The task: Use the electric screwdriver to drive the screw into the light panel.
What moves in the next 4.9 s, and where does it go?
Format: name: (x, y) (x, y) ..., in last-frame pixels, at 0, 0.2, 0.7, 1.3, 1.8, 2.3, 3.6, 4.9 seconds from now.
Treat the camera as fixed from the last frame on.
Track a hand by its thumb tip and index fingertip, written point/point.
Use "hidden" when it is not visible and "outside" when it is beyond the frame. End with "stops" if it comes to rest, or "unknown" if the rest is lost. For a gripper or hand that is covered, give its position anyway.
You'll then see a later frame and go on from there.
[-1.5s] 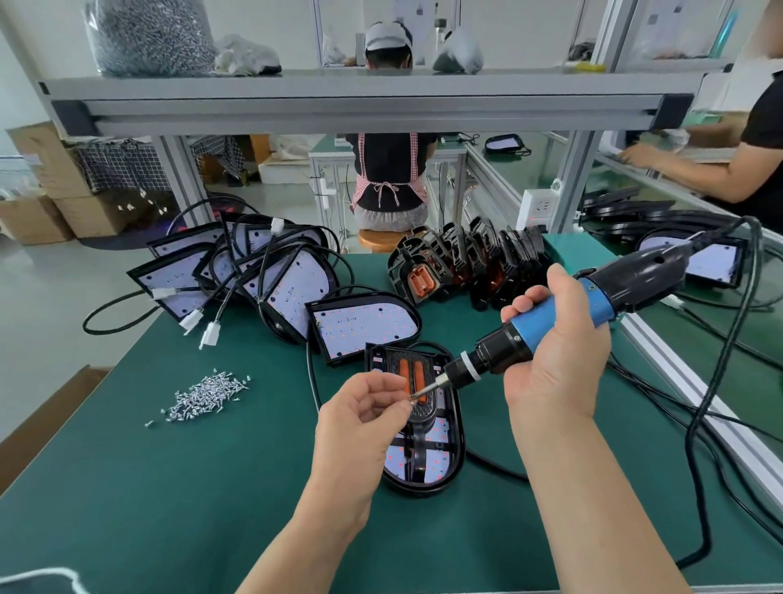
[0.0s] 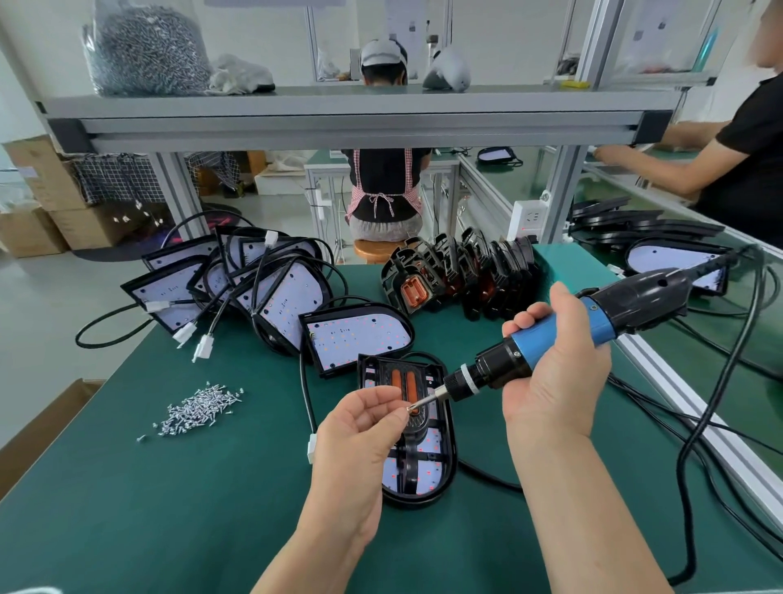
blue and black electric screwdriver: (557, 333) (557, 335) (554, 352) (547, 359) (563, 340) (516, 330) (489, 335) (526, 362)
small silver screw: (409, 408) (408, 409) (409, 411) (405, 405) (435, 427) (440, 444) hidden hidden
left hand: (401, 414)/(399, 394) (402, 417)/(399, 395) (403, 418)/(399, 401) (398, 408)/(406, 391) (380, 399)/(344, 378) (416, 411)/(380, 406) (418, 412)/(383, 404) (371, 372)/(353, 391)
right hand: (546, 287)/(557, 301) (545, 287)/(555, 302) (554, 302)/(558, 315) (542, 313)/(548, 326) (546, 297)/(558, 308) (487, 303)/(503, 309) (451, 327)/(460, 325) (532, 327)/(514, 326)

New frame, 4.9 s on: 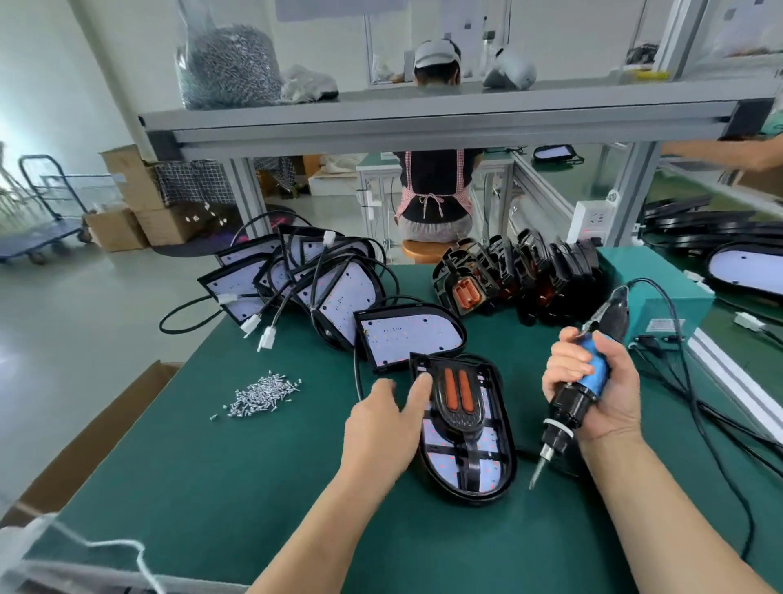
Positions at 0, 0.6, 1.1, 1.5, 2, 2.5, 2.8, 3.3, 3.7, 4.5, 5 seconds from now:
blue and black electric screwdriver: (586, 371) (577, 388) (558, 369) (573, 357) (592, 344) (588, 349) (581, 355) (583, 335) (532, 325) (508, 317) (490, 320)
small silver screw: hidden hidden hidden (430, 399) (440, 402) (439, 406) (438, 402) (439, 414) (439, 439) (438, 442) hidden
left hand: (421, 372)/(402, 390) (299, 375)/(297, 375) (332, 369)/(337, 373) (429, 408)/(427, 397) (435, 415)/(434, 406) (436, 412)/(440, 405) (436, 408)/(441, 401) (402, 382)/(387, 376) (450, 386)/(408, 404) (443, 386)/(410, 403) (435, 393)/(418, 402)
right hand: (594, 335)/(572, 333) (580, 353)/(557, 348) (556, 327)/(545, 329) (575, 309)/(579, 324) (583, 297)/(591, 309) (576, 304)/(583, 313) (571, 312)/(581, 320) (564, 296)/(577, 304) (498, 300)/(516, 304) (467, 305)/(481, 316) (446, 316)/(455, 309)

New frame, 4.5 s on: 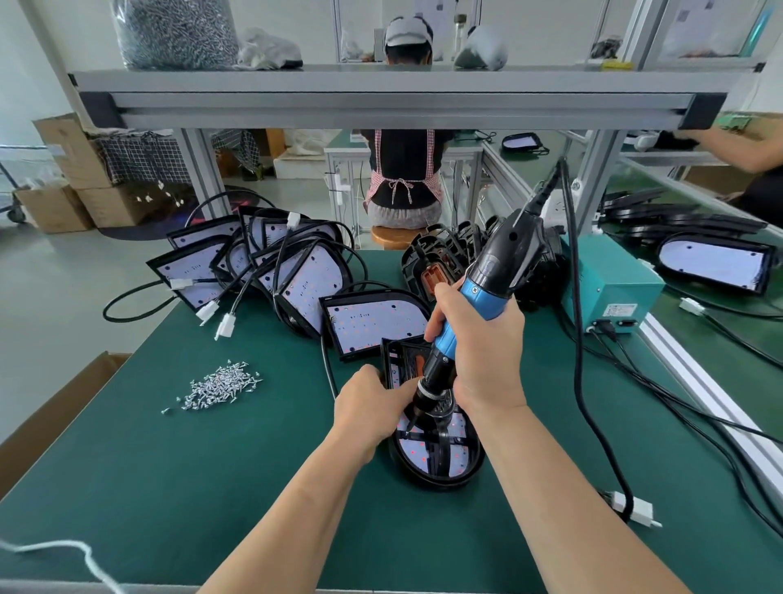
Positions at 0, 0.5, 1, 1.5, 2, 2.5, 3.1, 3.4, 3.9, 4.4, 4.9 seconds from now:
blue and black electric screwdriver: (480, 301) (461, 305) (564, 343) (572, 421) (539, 365) (566, 381) (557, 356) (551, 311) stops
black light panel with orange strips: (432, 412) (437, 414) (424, 397) (428, 405) stops
small silver screw: hidden hidden hidden hidden hidden hidden (348, 345) (393, 356) (405, 370) stops
left hand: (414, 372)/(380, 390) (406, 379)/(389, 389) (408, 361)/(383, 380) (413, 369)/(398, 377) (365, 346)/(357, 384) (260, 364)/(247, 367) (332, 344)/(347, 344) (389, 353)/(400, 352) (405, 383)/(411, 368) stops
right hand: (439, 290)/(453, 301) (417, 301)/(427, 293) (545, 290)/(540, 299) (545, 382)/(541, 392) (529, 327)/(530, 335) (563, 335)/(554, 348) (559, 309)/(551, 318) (552, 259)/(559, 272) (545, 259)/(554, 269) (544, 259)/(550, 264) (545, 263)/(554, 270)

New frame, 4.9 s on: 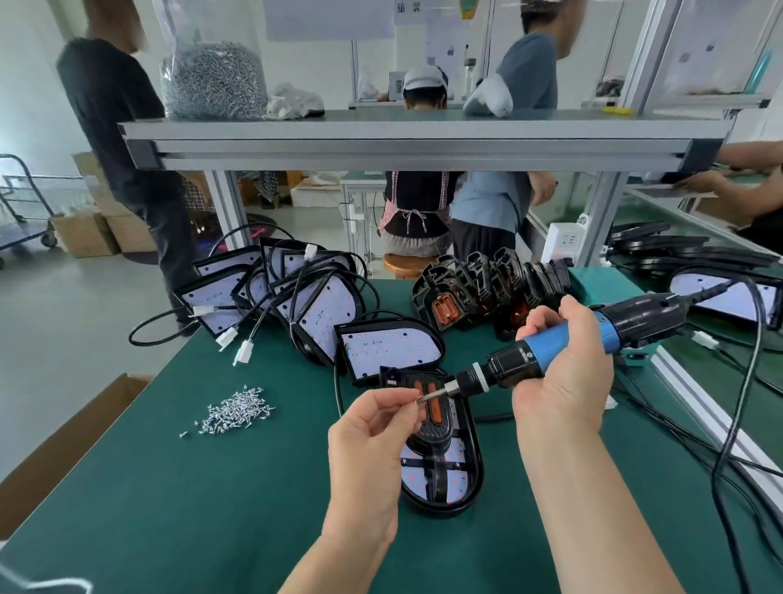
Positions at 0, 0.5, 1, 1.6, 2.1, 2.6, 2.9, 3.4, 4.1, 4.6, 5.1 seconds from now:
blue and black electric screwdriver: (563, 344) (566, 353) (576, 332) (569, 336) (569, 339) (565, 340) (558, 350) (555, 333) (476, 281) (465, 277) (478, 281)
small silver screw: (418, 400) (421, 395) (414, 395) (415, 400) (419, 404) (416, 409) (414, 409) (411, 396) (398, 377) stops
left hand: (415, 408)/(421, 393) (425, 405)/(426, 392) (414, 407)/(410, 386) (420, 410)/(416, 387) (423, 415)/(419, 392) (416, 415)/(422, 396) (407, 418)/(415, 397) (400, 404)/(376, 371) (426, 397)/(392, 412) (431, 397)/(401, 406) (428, 395)/(401, 406)
right hand: (550, 299)/(559, 305) (550, 308)/(556, 316) (570, 281)/(571, 290) (558, 289)/(566, 295) (556, 291)/(564, 298) (550, 293)/(556, 303) (544, 305)/(554, 311) (541, 290)/(550, 296) (455, 260)/(469, 266) (439, 258)/(451, 260) (455, 263)/(466, 266)

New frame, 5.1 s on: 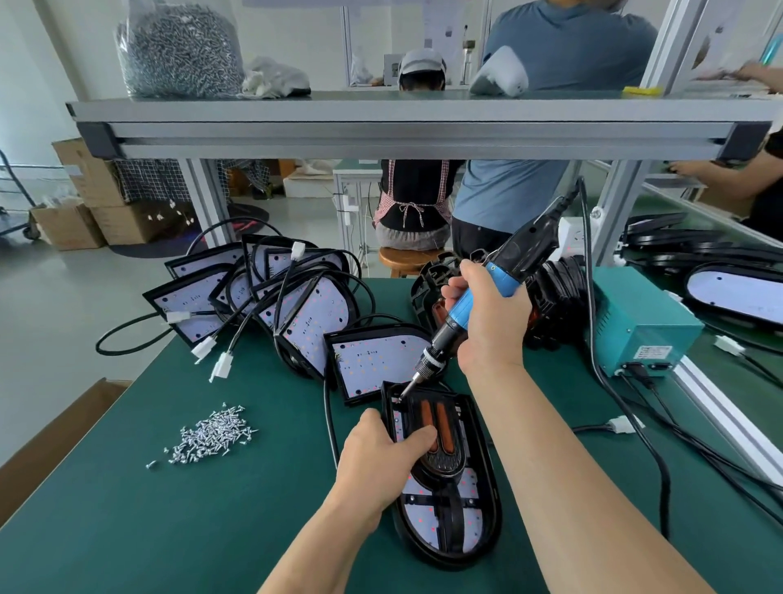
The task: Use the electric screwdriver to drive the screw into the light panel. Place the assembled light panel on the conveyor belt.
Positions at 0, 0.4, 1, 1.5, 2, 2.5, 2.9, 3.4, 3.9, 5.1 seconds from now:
blue and black electric screwdriver: (489, 289) (484, 292) (462, 283) (440, 288) (518, 298) (647, 458) (651, 464) (640, 458) (574, 442) (574, 442)
black light panel with orange strips: (442, 472) (441, 472) (442, 471) (442, 473) (444, 474) (443, 463) (407, 399) (349, 378) (346, 382) (489, 456)
left hand: (431, 419)/(399, 429) (436, 422)/(404, 426) (431, 420)/(395, 423) (428, 421)/(393, 437) (438, 426)/(404, 427) (436, 427)/(412, 417) (388, 375)/(365, 368) (317, 360)/(333, 361) (318, 364)/(341, 348) (471, 428)/(501, 436)
right hand: (462, 267)/(474, 270) (458, 269)/(472, 274) (432, 265)/(440, 265) (402, 285)/(412, 285) (486, 264)/(495, 260) (633, 399)/(629, 427) (624, 422)/(649, 438) (615, 437)/(650, 427) (576, 449)/(562, 435) (594, 411)/(579, 387)

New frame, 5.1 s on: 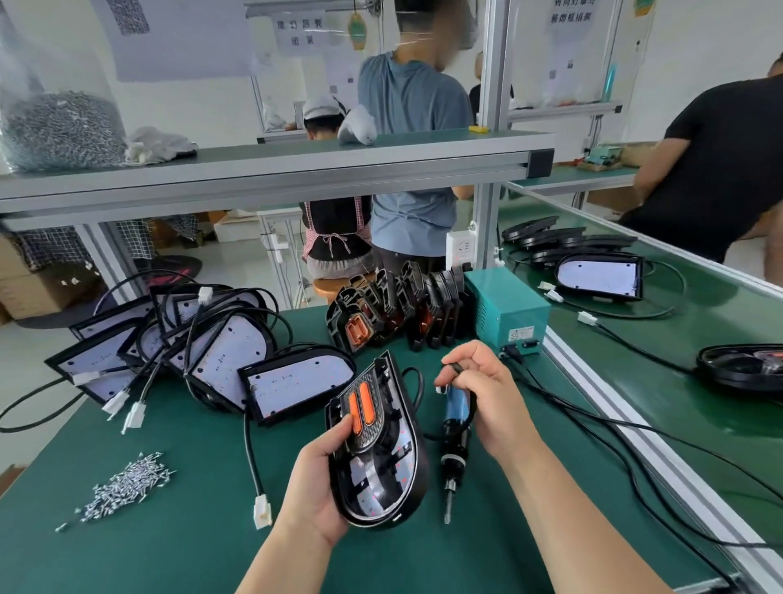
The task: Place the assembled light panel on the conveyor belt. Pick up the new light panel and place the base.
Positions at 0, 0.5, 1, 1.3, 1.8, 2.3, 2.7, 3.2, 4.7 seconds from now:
black light panel with orange strips: (376, 441) (372, 417) (446, 385) (554, 318) (761, 344) outside outside outside hidden
left hand: (362, 422)/(390, 423) (357, 395)/(381, 391) (350, 374)/(392, 388) (363, 421)/(375, 429) (368, 426)/(379, 430) (369, 425)/(380, 428) (368, 427)/(378, 429) (366, 427)/(376, 431) (291, 400)/(311, 415)
right hand: (455, 387)/(440, 369) (387, 404)/(408, 398) (463, 383)/(466, 356) (568, 316)/(579, 299) (756, 350)/outside outside outside (772, 412)/outside (457, 396)/(446, 390)

